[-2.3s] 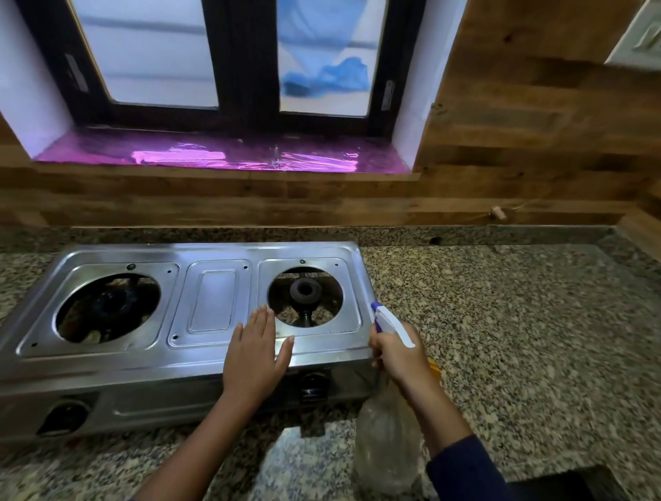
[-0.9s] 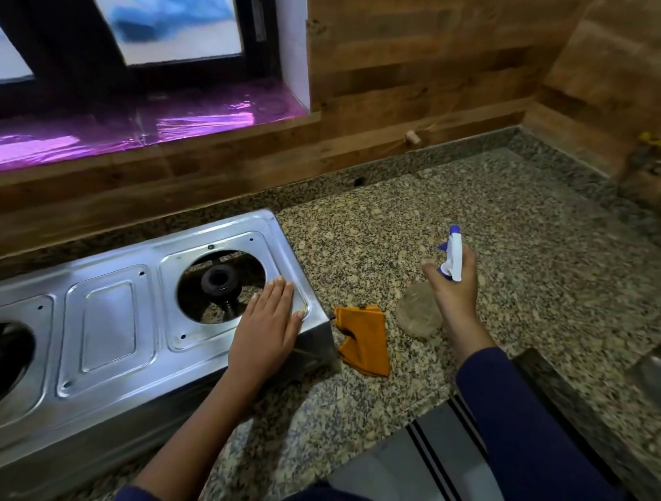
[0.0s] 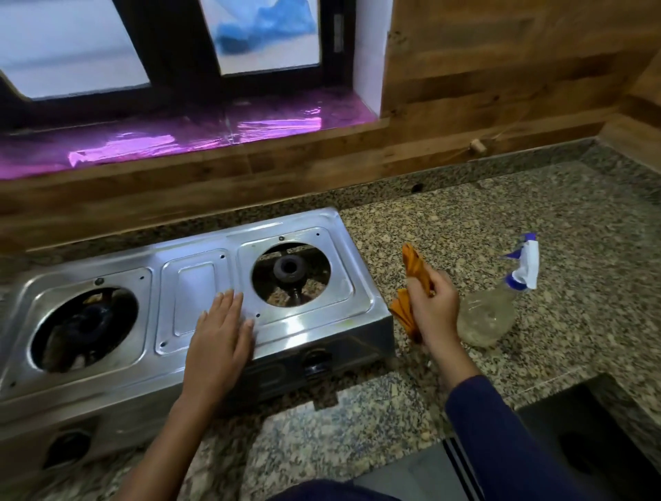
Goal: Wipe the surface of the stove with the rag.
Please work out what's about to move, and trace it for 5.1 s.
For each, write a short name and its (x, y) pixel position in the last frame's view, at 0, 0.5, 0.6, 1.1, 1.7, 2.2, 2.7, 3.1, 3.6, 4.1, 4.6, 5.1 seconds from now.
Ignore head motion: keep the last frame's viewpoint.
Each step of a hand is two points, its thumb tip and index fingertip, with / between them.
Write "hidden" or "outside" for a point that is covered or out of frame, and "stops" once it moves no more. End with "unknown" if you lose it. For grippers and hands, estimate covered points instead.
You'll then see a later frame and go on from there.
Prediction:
orange rag: (410, 289) (310, 299) (270, 312) (197, 337) (198, 335) (335, 281) (311, 214) (257, 215) (264, 215) (262, 218) (135, 259) (140, 280)
left hand: (250, 321)/(241, 295) (213, 333)/(214, 308) (203, 324)/(206, 302) (165, 322)/(191, 301) (163, 310)/(193, 297) (232, 300)/(226, 285) (232, 302)/(225, 282) (233, 302)/(226, 281) (233, 303)/(227, 282) (170, 331)/(167, 309) (166, 336)/(173, 312) (137, 328)/(134, 300)
right hand: (411, 277)/(407, 273) (320, 306)/(324, 280) (287, 320)/(291, 292) (227, 341)/(227, 314) (224, 346)/(224, 318) (343, 290)/(355, 264) (313, 225)/(325, 208) (258, 226)/(262, 210) (265, 225)/(267, 208) (266, 227)/(279, 208) (159, 272)/(155, 248) (164, 295)/(179, 266)

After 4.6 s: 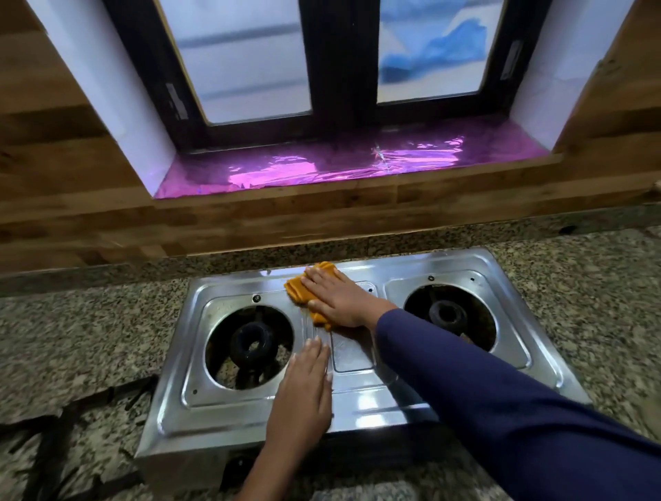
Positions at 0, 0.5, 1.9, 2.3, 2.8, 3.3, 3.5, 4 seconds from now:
orange rag: (307, 289) (325, 312) (302, 390) (335, 348) (295, 272) (185, 291) (162, 328) (174, 419)
left hand: (329, 373)/(328, 345) (314, 364)/(306, 331) (263, 371)/(279, 336) (189, 385)/(182, 363) (191, 383)/(180, 357) (186, 380)/(171, 353) (160, 388)/(136, 353) (122, 391)/(161, 357)
right hand: (312, 298)/(306, 273) (322, 326)/(330, 295) (290, 409)/(296, 368) (323, 355)/(344, 321) (286, 277)/(306, 256) (180, 302)/(187, 278) (156, 346)/(163, 320) (178, 444)/(176, 400)

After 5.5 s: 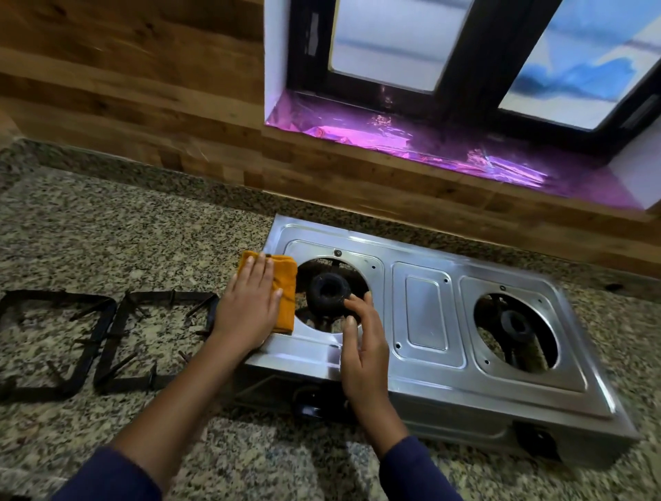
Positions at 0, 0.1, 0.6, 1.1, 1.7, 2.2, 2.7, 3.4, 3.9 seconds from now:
orange rag: (279, 287) (286, 271) (289, 273) (326, 339) (355, 329) (349, 235) (257, 266) (332, 363) (303, 340)
left hand: (280, 287)/(266, 258) (285, 271)/(275, 243) (287, 278)/(283, 249) (326, 366)/(322, 330) (242, 304)/(236, 278) (237, 309)/(245, 292) (200, 302)/(212, 292) (280, 365)/(292, 342) (311, 370)/(324, 349)
right hand: (350, 318)/(344, 302) (354, 318)/(346, 302) (351, 321)/(341, 305) (356, 328)/(344, 313) (343, 335)/(367, 306) (340, 242)/(354, 222) (226, 305)/(232, 302) (344, 398)/(325, 386) (308, 398)/(285, 373)

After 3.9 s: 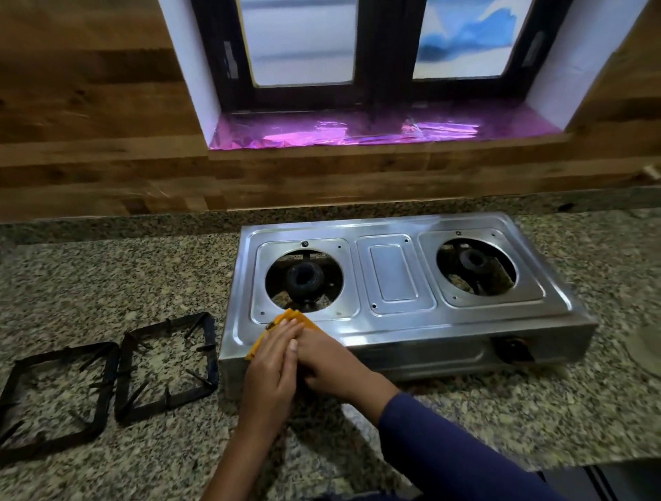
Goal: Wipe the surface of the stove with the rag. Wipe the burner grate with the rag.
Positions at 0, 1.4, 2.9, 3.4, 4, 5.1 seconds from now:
orange rag: (287, 322) (257, 335) (147, 373) (122, 329) (149, 277) (100, 255)
black square burner grate: (167, 366) (167, 366) (167, 354) (82, 321) (85, 313) (110, 318)
left hand: (294, 340)/(303, 322) (227, 398)/(208, 369) (116, 354)/(141, 374) outside/(33, 360) outside/(18, 353) (12, 323)/(52, 358)
right hand: (304, 370)/(279, 355) (265, 369)/(241, 355) (157, 386)/(143, 372) (161, 343)/(127, 320) (178, 292)/(145, 287) (111, 272)/(98, 250)

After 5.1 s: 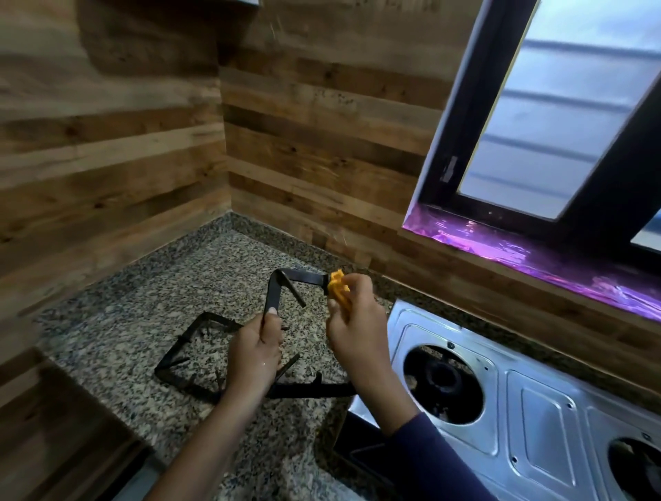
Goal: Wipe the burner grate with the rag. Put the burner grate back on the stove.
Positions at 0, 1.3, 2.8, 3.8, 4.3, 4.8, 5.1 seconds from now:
orange rag: (339, 287) (381, 307) (452, 356) outside outside stops
black square burner grate: (313, 333) (308, 285) (390, 311) outside outside outside outside
left hand: (274, 306)/(276, 342) (254, 279)/(263, 291) (340, 284)/(358, 312) outside outside outside outside
right hand: (337, 302)/(341, 284) (359, 286)/(365, 287) (469, 384)/(462, 359) outside outside outside outside

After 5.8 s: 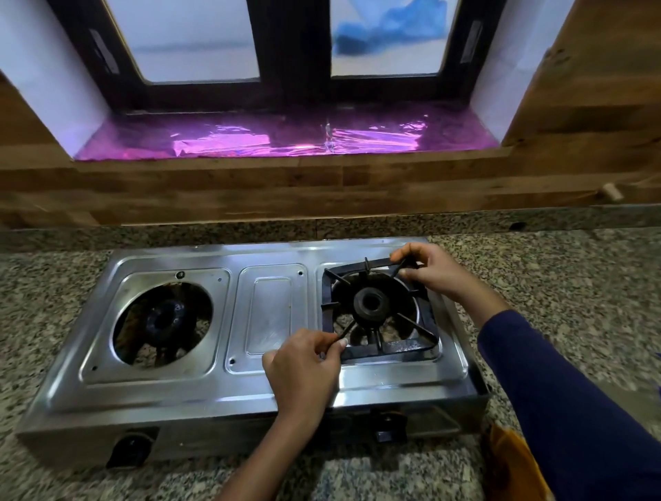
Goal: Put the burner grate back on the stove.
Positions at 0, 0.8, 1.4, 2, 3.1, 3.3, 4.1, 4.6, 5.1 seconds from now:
right hand: (403, 275)/(395, 263) (408, 274)/(398, 271) (401, 270)/(391, 264) (422, 268)/(401, 267) (419, 267)/(397, 266) (426, 271)/(403, 268) (403, 264)/(395, 257) (399, 265)/(390, 263) (410, 272)/(405, 266)

